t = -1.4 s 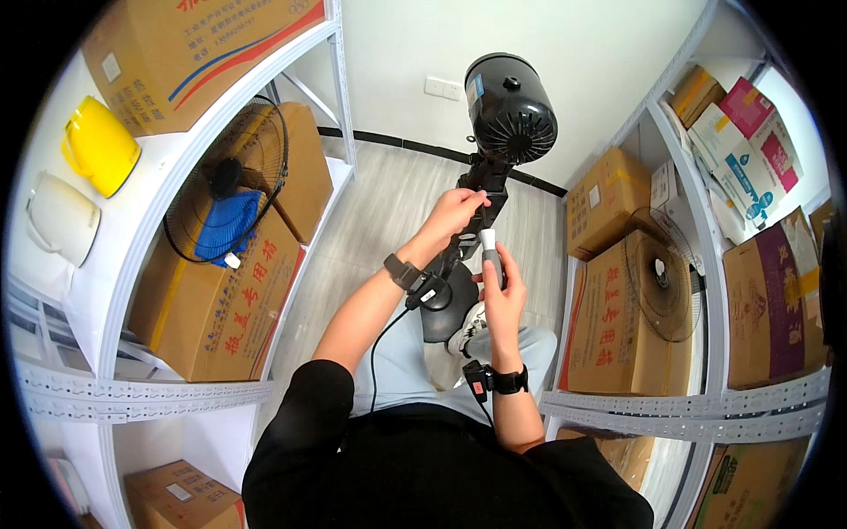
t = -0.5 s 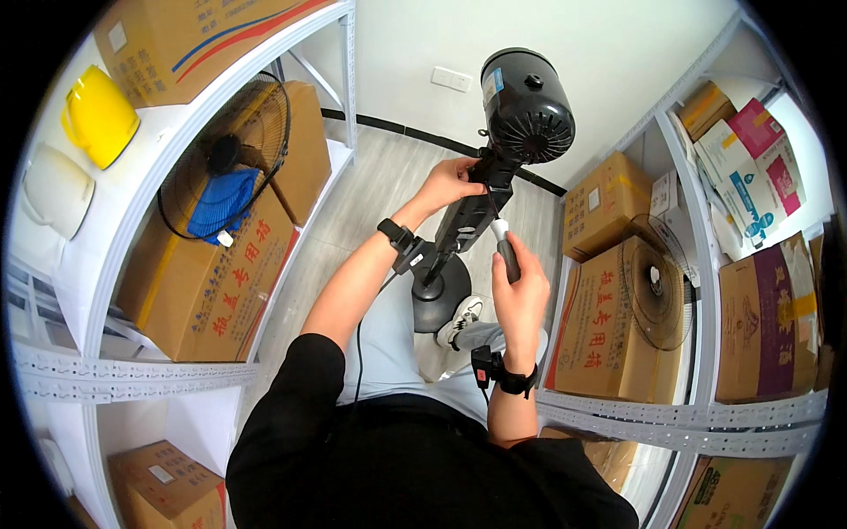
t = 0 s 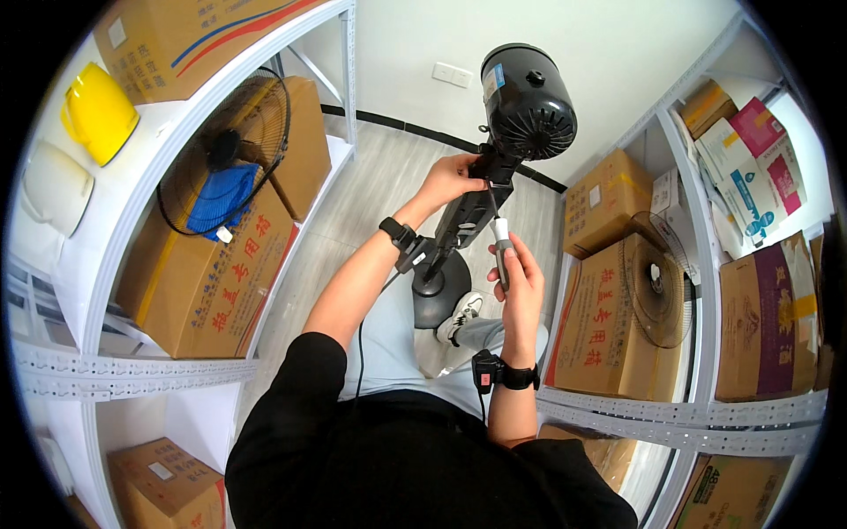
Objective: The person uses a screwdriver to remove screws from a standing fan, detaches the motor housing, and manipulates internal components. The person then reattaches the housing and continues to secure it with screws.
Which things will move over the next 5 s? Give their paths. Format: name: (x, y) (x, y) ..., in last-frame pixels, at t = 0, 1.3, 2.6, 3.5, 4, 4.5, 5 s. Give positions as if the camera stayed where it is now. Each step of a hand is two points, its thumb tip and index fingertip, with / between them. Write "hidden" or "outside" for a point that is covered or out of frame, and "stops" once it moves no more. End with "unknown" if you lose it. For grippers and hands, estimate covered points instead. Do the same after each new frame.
left hand: (488, 186)/(485, 164) (488, 188)/(478, 164) (476, 183)/(467, 193) (498, 197)/(486, 210) stops
right hand: (507, 251)/(509, 234) (503, 253)/(498, 244) (495, 265)/(508, 251) (484, 264)/(508, 253) stops

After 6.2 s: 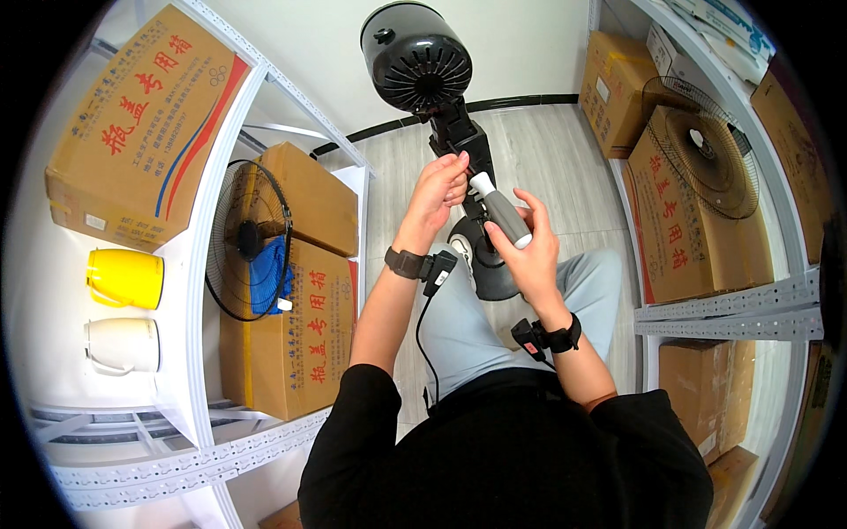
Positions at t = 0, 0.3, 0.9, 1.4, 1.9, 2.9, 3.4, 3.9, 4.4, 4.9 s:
gray and white screwdriver: (487, 190) (488, 190) (487, 191) (497, 199) (497, 198) (485, 192) (485, 193) (486, 193) (491, 195) (504, 211)
left hand: (463, 152)/(459, 169) (466, 156)/(472, 172) (464, 154)/(473, 169) (452, 161)/(473, 155) (454, 150)/(473, 152) (458, 150)/(468, 165) (465, 154)/(471, 170) (465, 160)/(472, 172) (462, 168)/(479, 164) (447, 146)/(466, 156)
right hand: (489, 228)/(516, 193) (489, 227)/(514, 194) (489, 227)/(515, 192) (503, 231)/(515, 206) (504, 229)/(513, 205) (491, 228)/(509, 196) (487, 229)/(510, 196) (488, 230)/(509, 197) (505, 219)/(507, 200) (519, 237)/(522, 213)

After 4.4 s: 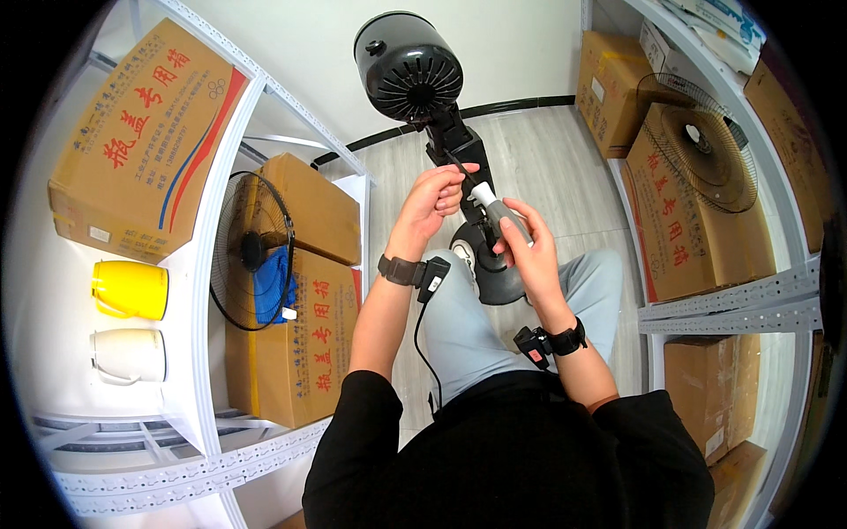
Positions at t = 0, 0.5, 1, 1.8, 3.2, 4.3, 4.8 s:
gray and white screwdriver: (487, 200) (501, 215) (514, 189) (501, 184) (503, 184) (508, 176) (505, 187)
left hand: (458, 174)/(474, 169) (443, 153)/(462, 162) (429, 160)/(443, 164) (473, 146)/(484, 155) (471, 145)/(482, 153) (454, 154)/(433, 142) (459, 145)/(447, 131)
right hand: (501, 223)/(503, 205) (516, 240)/(519, 217) (527, 211)/(530, 192) (530, 200)/(513, 191) (514, 207)/(516, 186) (523, 200)/(523, 178) (518, 207)/(516, 186)

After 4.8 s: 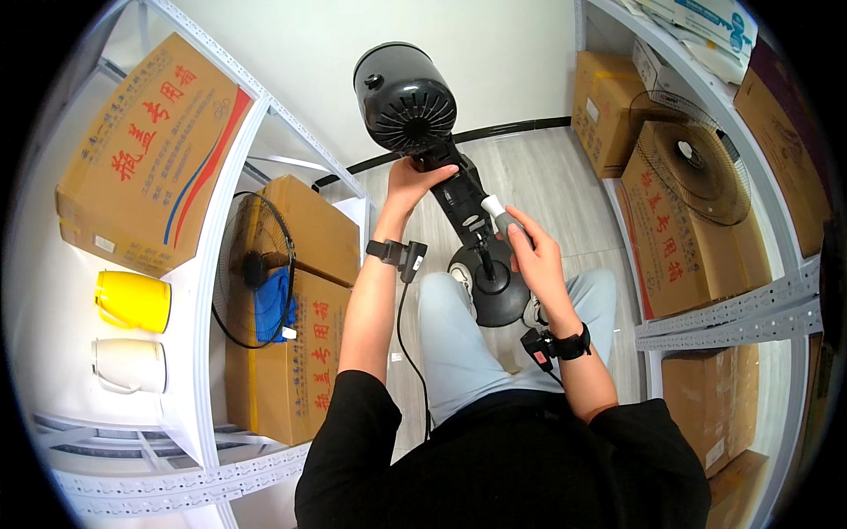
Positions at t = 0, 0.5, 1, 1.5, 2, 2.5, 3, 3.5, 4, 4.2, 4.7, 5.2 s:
right hand: (509, 231)/(507, 211) (517, 230)/(512, 213) (510, 240)/(512, 213) (508, 236)/(511, 211) (501, 243)/(506, 224) (515, 232)/(517, 210) (512, 234)/(516, 209) (509, 233)/(513, 207) (507, 230)/(516, 211) (516, 227)/(533, 211) (517, 230)/(530, 215) (509, 228)/(529, 206)

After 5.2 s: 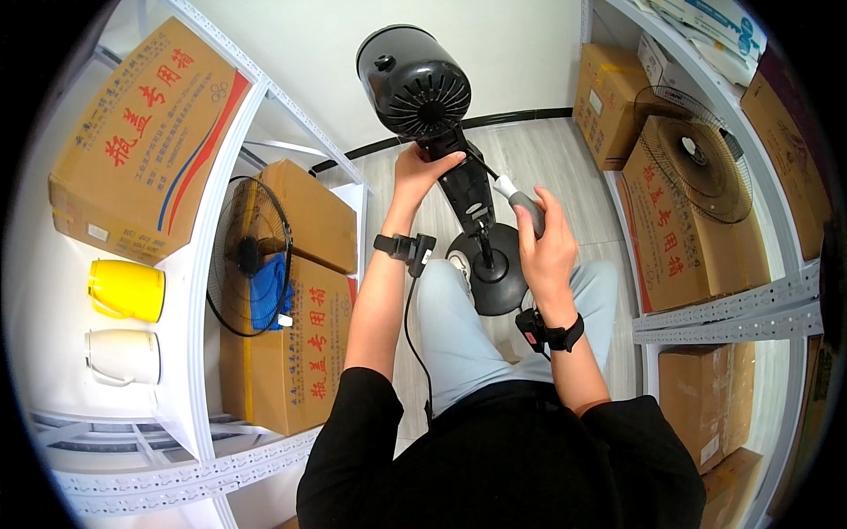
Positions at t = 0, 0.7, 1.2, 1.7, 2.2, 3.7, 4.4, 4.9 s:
right hand: (517, 214)/(538, 193) (521, 213)/(542, 192) (516, 217)/(535, 194) (523, 213)/(544, 194) (516, 217)/(539, 196) (522, 221)/(537, 197) (513, 223)/(521, 200) (511, 225)/(525, 194)

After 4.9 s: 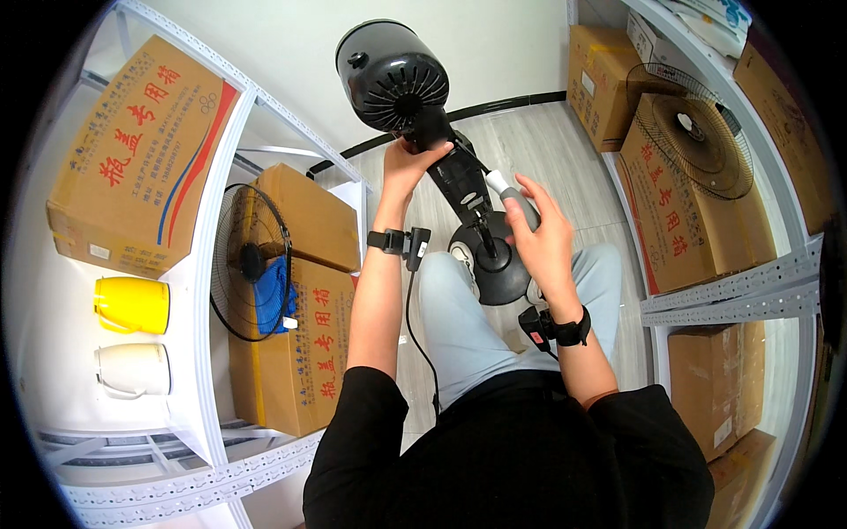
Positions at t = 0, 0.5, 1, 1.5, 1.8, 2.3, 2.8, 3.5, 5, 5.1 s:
gray and white screwdriver: (502, 186) (510, 185) (523, 184) (513, 190) (502, 193) (495, 198) (501, 194) (518, 207) (493, 227) (499, 225)
left hand: (446, 146)/(436, 140) (445, 146)/(435, 140) (448, 149)/(437, 141) (449, 149)/(436, 142) (446, 147)/(435, 143) (448, 148)/(436, 143) (448, 147)/(436, 142) (448, 148)/(435, 144) (465, 200)/(496, 209) (462, 195)/(496, 210)
right hand: (506, 214)/(518, 181) (522, 214)/(527, 192) (531, 211)/(542, 192) (525, 206)/(530, 193) (516, 207)/(514, 199) (509, 208)/(508, 199) (504, 209)/(514, 189) (518, 231)/(527, 202) (509, 250)/(504, 221) (521, 243)/(521, 213)

